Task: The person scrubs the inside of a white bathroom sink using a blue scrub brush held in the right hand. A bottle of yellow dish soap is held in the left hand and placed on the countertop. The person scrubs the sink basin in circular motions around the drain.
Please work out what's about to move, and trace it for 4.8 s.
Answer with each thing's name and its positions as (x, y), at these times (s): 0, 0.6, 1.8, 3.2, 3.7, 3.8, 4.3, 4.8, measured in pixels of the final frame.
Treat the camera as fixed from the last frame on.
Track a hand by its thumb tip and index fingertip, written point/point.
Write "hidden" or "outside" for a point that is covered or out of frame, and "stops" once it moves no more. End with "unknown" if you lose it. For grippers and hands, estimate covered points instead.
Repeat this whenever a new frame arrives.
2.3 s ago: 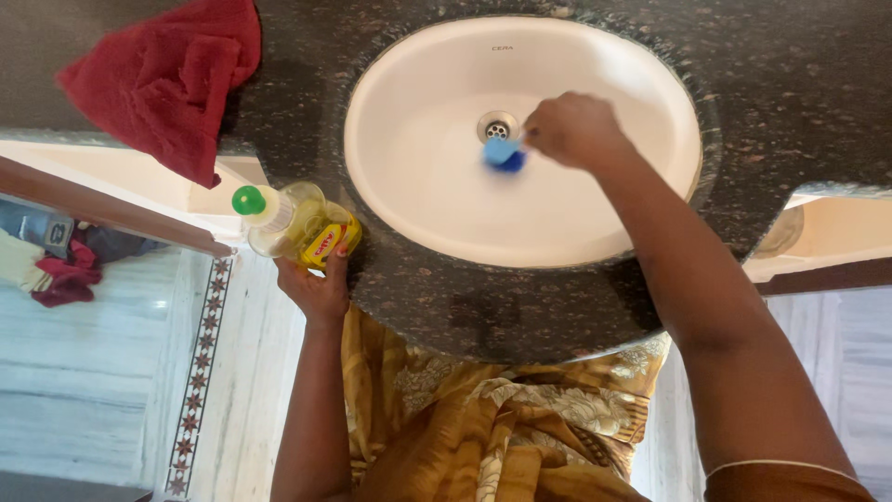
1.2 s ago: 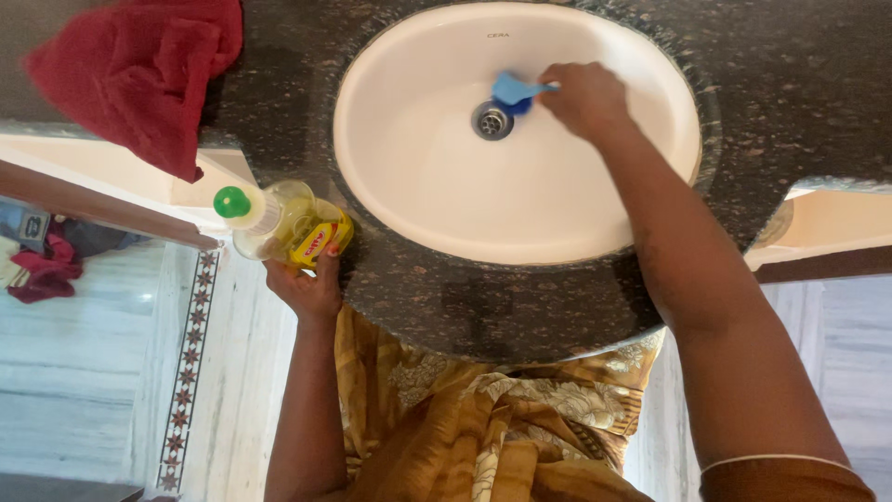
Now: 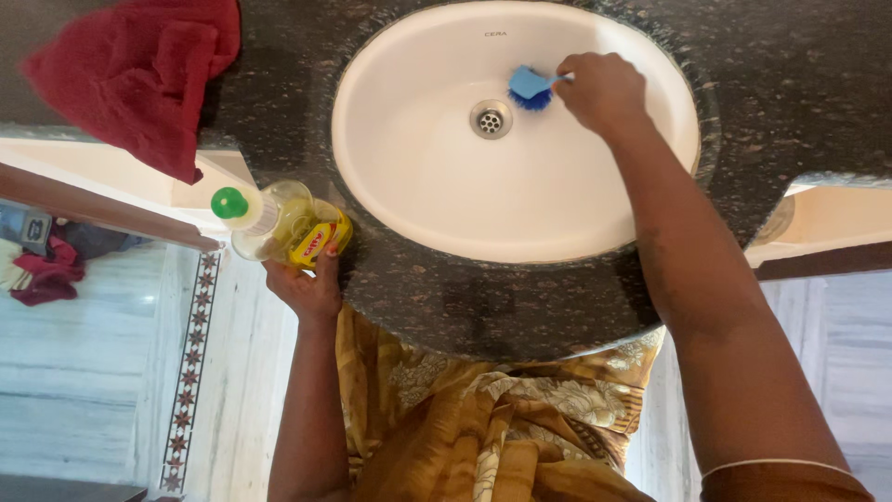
blue scrub brush: (532, 86) (567, 104) (520, 127) (541, 99) (481, 179) (566, 127) (500, 213) (502, 216)
yellow dish soap bottle with green cap: (290, 226) (289, 227) (291, 228) (295, 226) (301, 223) (302, 225) (312, 221) (311, 216)
left hand: (330, 241)/(285, 228) (331, 243)/(287, 227) (332, 244)/(288, 229) (336, 243)/(292, 228) (339, 241)/(300, 225) (339, 242)/(300, 226) (348, 239)/(296, 219) (355, 238)/(294, 216)
right hand: (556, 88)/(562, 74) (592, 103)/(584, 87) (546, 127)/(538, 118) (562, 106)/(563, 96) (522, 161)/(516, 159) (592, 124)/(592, 122) (571, 210)/(564, 198) (558, 225)/(546, 202)

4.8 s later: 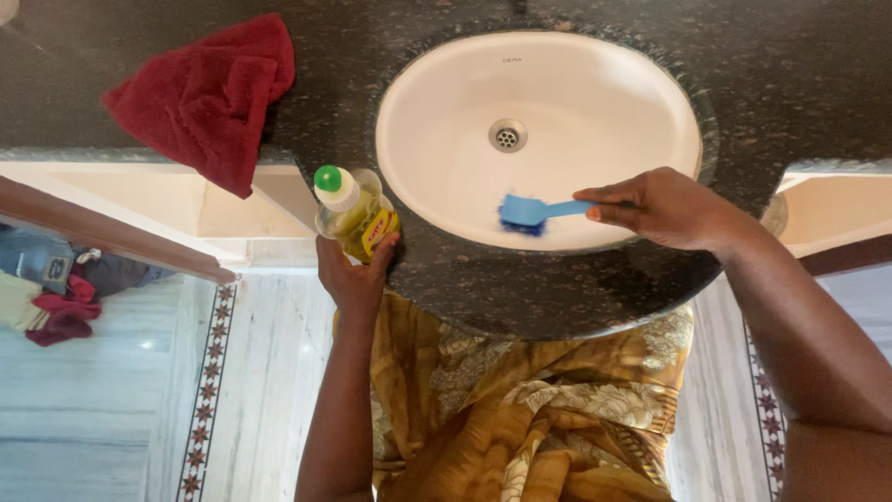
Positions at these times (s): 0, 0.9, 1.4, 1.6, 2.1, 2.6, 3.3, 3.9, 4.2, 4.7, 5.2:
blue scrub brush: (530, 212) (510, 112) (521, 121) (522, 108) (505, 116) (538, 115) (581, 124) (554, 113) (455, 151) (544, 116) (534, 106)
yellow dish soap bottle with green cap: (355, 215) (331, 47) (338, 54) (371, 98) (342, 192) (325, 180) (320, 182) (319, 187) (323, 185) (321, 185) (313, 187)
left hand: (394, 235)/(340, 214) (368, 88)/(320, 72) (380, 97)/(334, 86) (391, 146)/(352, 113) (371, 226)/(334, 201) (365, 209)/(321, 194) (361, 211)/(317, 199) (361, 212)/(314, 189) (364, 212)/(318, 189) (361, 211)/(318, 197) (356, 213)/(317, 203)
right hand: (583, 216)/(569, 199) (527, 122)/(533, 125) (534, 139)/(532, 127) (541, 121)/(540, 108) (520, 135)/(518, 124) (557, 121)/(555, 114) (611, 116)/(611, 124) (579, 117)/(579, 117) (495, 153)/(485, 149) (567, 120)/(565, 124) (560, 116)/(561, 109)

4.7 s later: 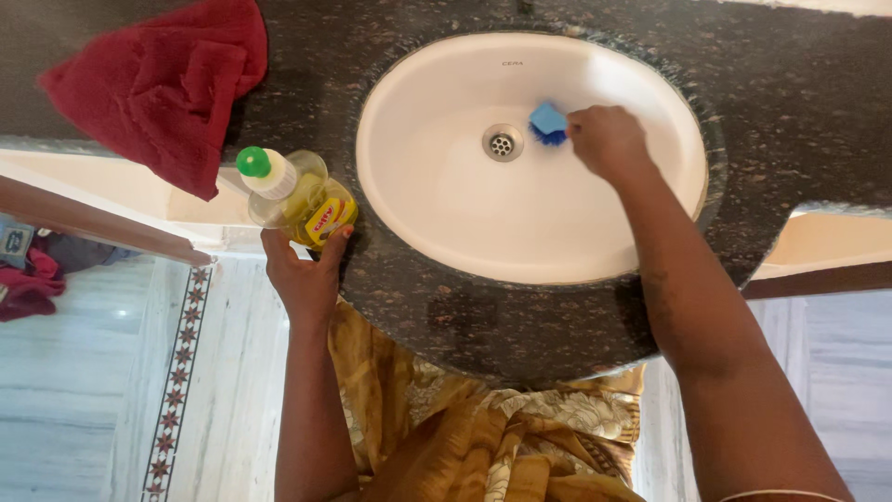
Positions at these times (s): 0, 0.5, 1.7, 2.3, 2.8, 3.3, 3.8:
blue scrub brush: (549, 123) (538, 112) (472, 208) (497, 142) (427, 175) (495, 141) (580, 130)
right hand: (573, 130)/(570, 133) (566, 126)/(567, 117) (523, 183)/(517, 185) (525, 154)/(516, 141) (479, 180)/(467, 175) (519, 151)/(512, 142) (608, 130)/(603, 120)

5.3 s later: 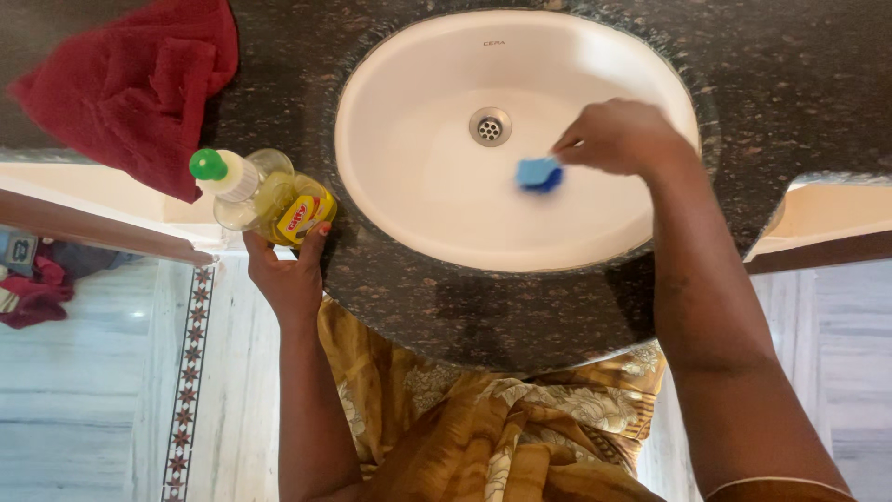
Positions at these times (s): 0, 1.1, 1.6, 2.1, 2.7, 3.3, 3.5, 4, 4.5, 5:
blue scrub brush: (539, 173) (541, 117) (553, 95) (431, 174) (416, 185) (447, 195) (558, 111) (510, 142) (419, 162) (537, 94)
right hand: (561, 158)/(560, 155) (564, 119)/(561, 112) (587, 91)/(591, 82) (487, 160)/(476, 163) (466, 193)/(454, 172) (507, 171)/(503, 163) (578, 116)/(582, 103) (538, 136)/(537, 126) (460, 162)/(455, 153) (559, 96)/(564, 96)

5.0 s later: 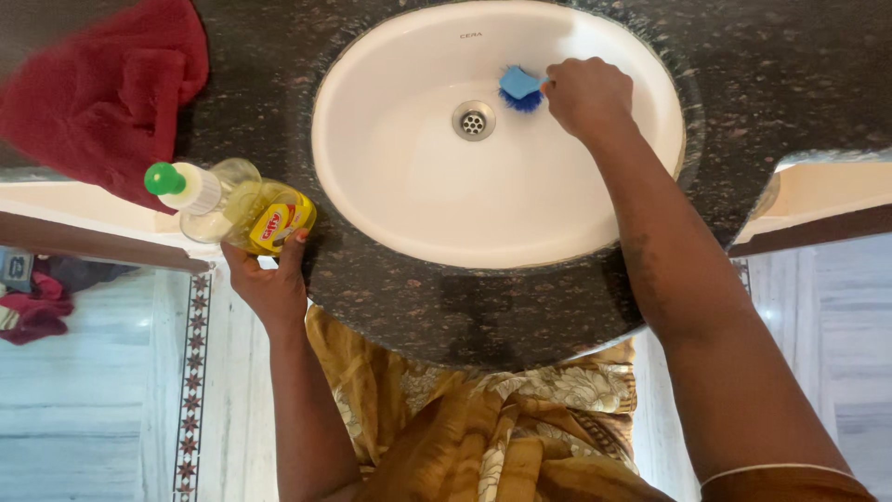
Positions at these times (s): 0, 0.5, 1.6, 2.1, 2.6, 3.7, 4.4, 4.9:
blue scrub brush: (523, 86) (459, 131) (436, 117) (543, 93) (556, 91) (554, 93) (477, 122) (424, 200)
right hand: (544, 87)/(550, 88) (493, 138)/(484, 124) (460, 130)/(457, 117) (561, 96)/(564, 94) (577, 97)/(570, 82) (570, 102)/(577, 97) (512, 126)/(505, 106) (485, 187)/(470, 177)

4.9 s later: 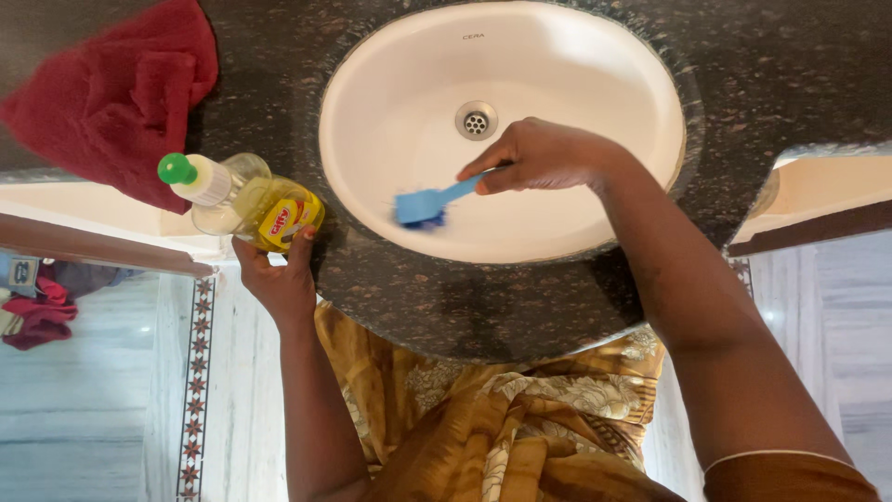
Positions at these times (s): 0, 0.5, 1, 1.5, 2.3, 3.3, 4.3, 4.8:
blue scrub brush: (426, 204) (517, 156) (537, 132) (553, 98) (429, 139) (534, 94) (449, 148) (432, 199)
right hand: (486, 191)/(471, 182) (539, 149)/(540, 150) (558, 133)/(553, 124) (573, 92)/(575, 91) (458, 156)/(448, 142) (554, 96)/(559, 99) (491, 154)/(479, 146) (479, 197)/(471, 182)

